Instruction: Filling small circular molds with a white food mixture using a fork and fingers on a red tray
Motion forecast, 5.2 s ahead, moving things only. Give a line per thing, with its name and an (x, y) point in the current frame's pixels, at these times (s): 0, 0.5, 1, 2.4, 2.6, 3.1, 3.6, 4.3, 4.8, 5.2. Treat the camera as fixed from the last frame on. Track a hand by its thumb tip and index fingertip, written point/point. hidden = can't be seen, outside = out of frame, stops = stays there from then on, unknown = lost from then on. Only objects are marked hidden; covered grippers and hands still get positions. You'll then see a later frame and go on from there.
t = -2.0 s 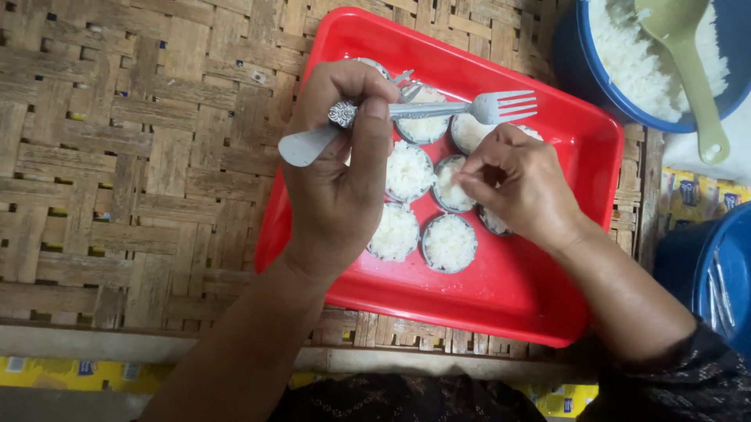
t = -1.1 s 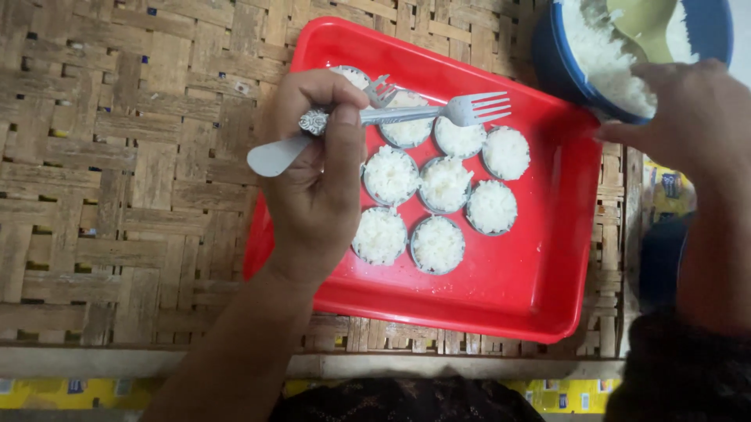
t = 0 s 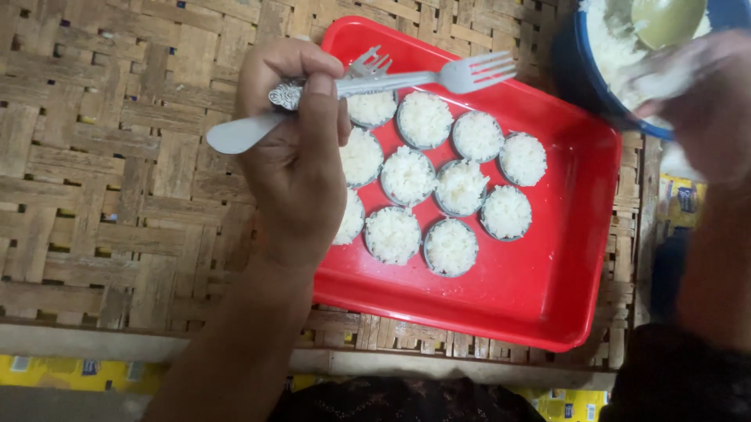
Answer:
ornate metal fork: (393, 82) (371, 63) (364, 67) (574, 135) (548, 141) (538, 144) (521, 146) (551, 134) (552, 144) (564, 163)
plain-handled metal fork: (303, 103) (274, 99) (271, 104) hidden (324, 161) (371, 173) (356, 170) (359, 166) (378, 171) (387, 175)
clump of white food mixture: (659, 82) (408, 168) (407, 171) hidden hidden hidden hidden hidden hidden hidden
left hand: (326, 84)/(329, 75) (290, 74)/(292, 60) (284, 75)/(290, 65) (360, 166)/(406, 131) (353, 161)/(356, 103) (378, 182)/(398, 153) (368, 181)/(387, 152) (378, 176)/(391, 157) (394, 181)/(409, 167) (405, 186)/(422, 173)
right hand: (719, 62)/(682, 64) (426, 179)/(415, 169) (424, 179)/(424, 175) (584, 127)/(602, 112) (557, 134)/(577, 124) (537, 138)/(556, 127) (524, 140)/(542, 125) (559, 127)/(587, 115) (541, 137)/(576, 125) (542, 151)/(585, 143)

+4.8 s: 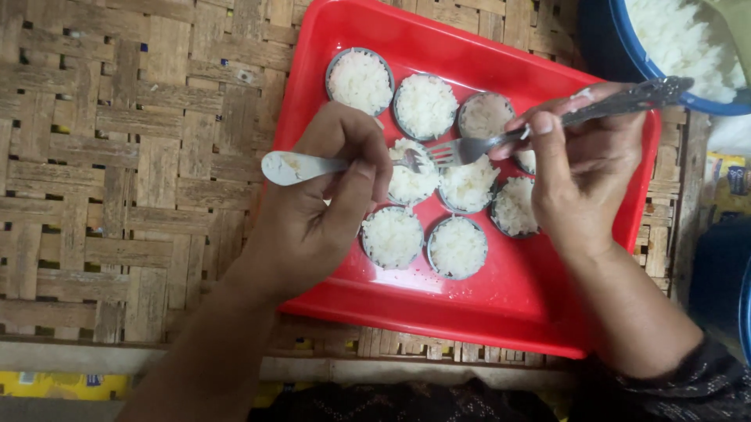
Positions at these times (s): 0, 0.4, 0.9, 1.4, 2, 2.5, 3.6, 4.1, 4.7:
ornate metal fork: (549, 124) (562, 146) (571, 157) (562, 135) (539, 130) (532, 134) (524, 125) (526, 125) (530, 133)
plain-handled metal fork: (350, 165) (360, 169) (358, 171) (342, 167) (334, 166) (323, 164) (311, 156) (326, 157) (333, 159)
left hand: (368, 174)/(382, 159) (381, 180)/(396, 165) (380, 181)/(389, 174) (363, 173)/(371, 158) (348, 180)/(367, 165) (341, 175)/(357, 162) (328, 163)/(339, 145) (344, 169)/(360, 152) (350, 170)/(364, 156)
right hand: (538, 117)/(576, 102) (539, 133)/(583, 122) (554, 136)/(600, 133) (547, 123)/(583, 111) (532, 123)/(563, 107) (522, 128)/(555, 110) (520, 119)/(552, 109) (523, 117)/(554, 106) (515, 126)/(553, 119)

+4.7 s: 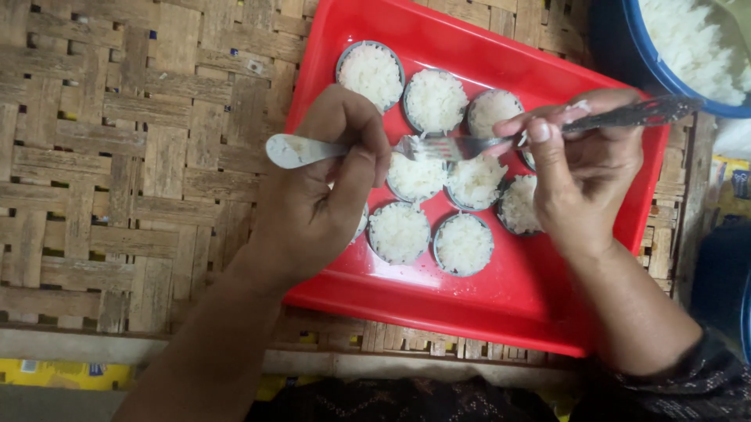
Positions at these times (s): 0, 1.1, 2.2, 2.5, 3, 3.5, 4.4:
ornate metal fork: (547, 131) (541, 130) (522, 183) (519, 189) (516, 172) (523, 153) (512, 158)
plain-handled metal fork: (350, 150) (357, 154) (344, 153) (341, 155) (312, 155) (268, 144) (337, 157)
left hand: (366, 162)/(383, 147) (373, 168)/(388, 152) (342, 168)/(363, 158) (343, 169)/(361, 159) (323, 161)/(337, 153) (284, 145)/(286, 131) (354, 170)/(372, 160)
right hand: (532, 124)/(572, 117) (528, 127)/(563, 115) (485, 176)/(518, 169) (485, 185)/(512, 177) (489, 168)/(517, 157) (519, 143)/(539, 129) (499, 150)/(522, 140)

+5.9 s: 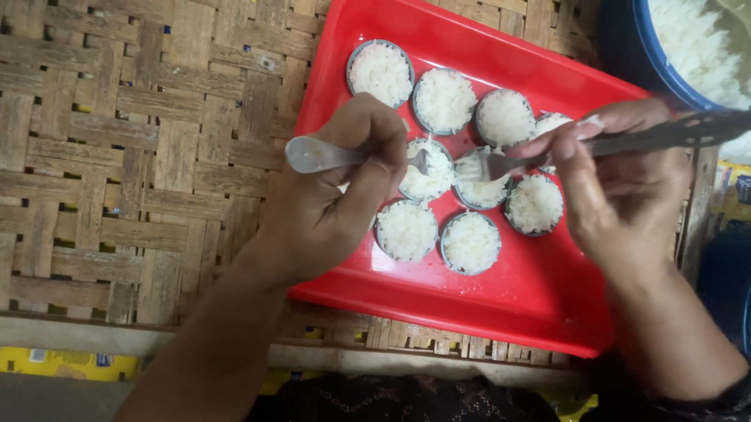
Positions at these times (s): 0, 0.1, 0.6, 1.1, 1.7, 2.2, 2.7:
ornate metal fork: (587, 148) (577, 151) (562, 178) (582, 180) (554, 158) (548, 158) (599, 165)
plain-handled metal fork: (364, 158) (363, 159) (396, 175) (367, 164) (365, 157) (357, 149) (342, 146)
left hand: (384, 169)/(402, 156) (385, 168)/(401, 159) (413, 185)/(419, 187) (381, 177)/(405, 164) (374, 170)/(396, 161) (371, 163)/(394, 149) (357, 157)/(373, 146)
right hand: (559, 136)/(587, 133) (548, 147)/(572, 135) (523, 171)/(545, 158) (547, 170)/(580, 161) (539, 156)/(563, 141) (537, 156)/(554, 143) (595, 157)/(615, 140)

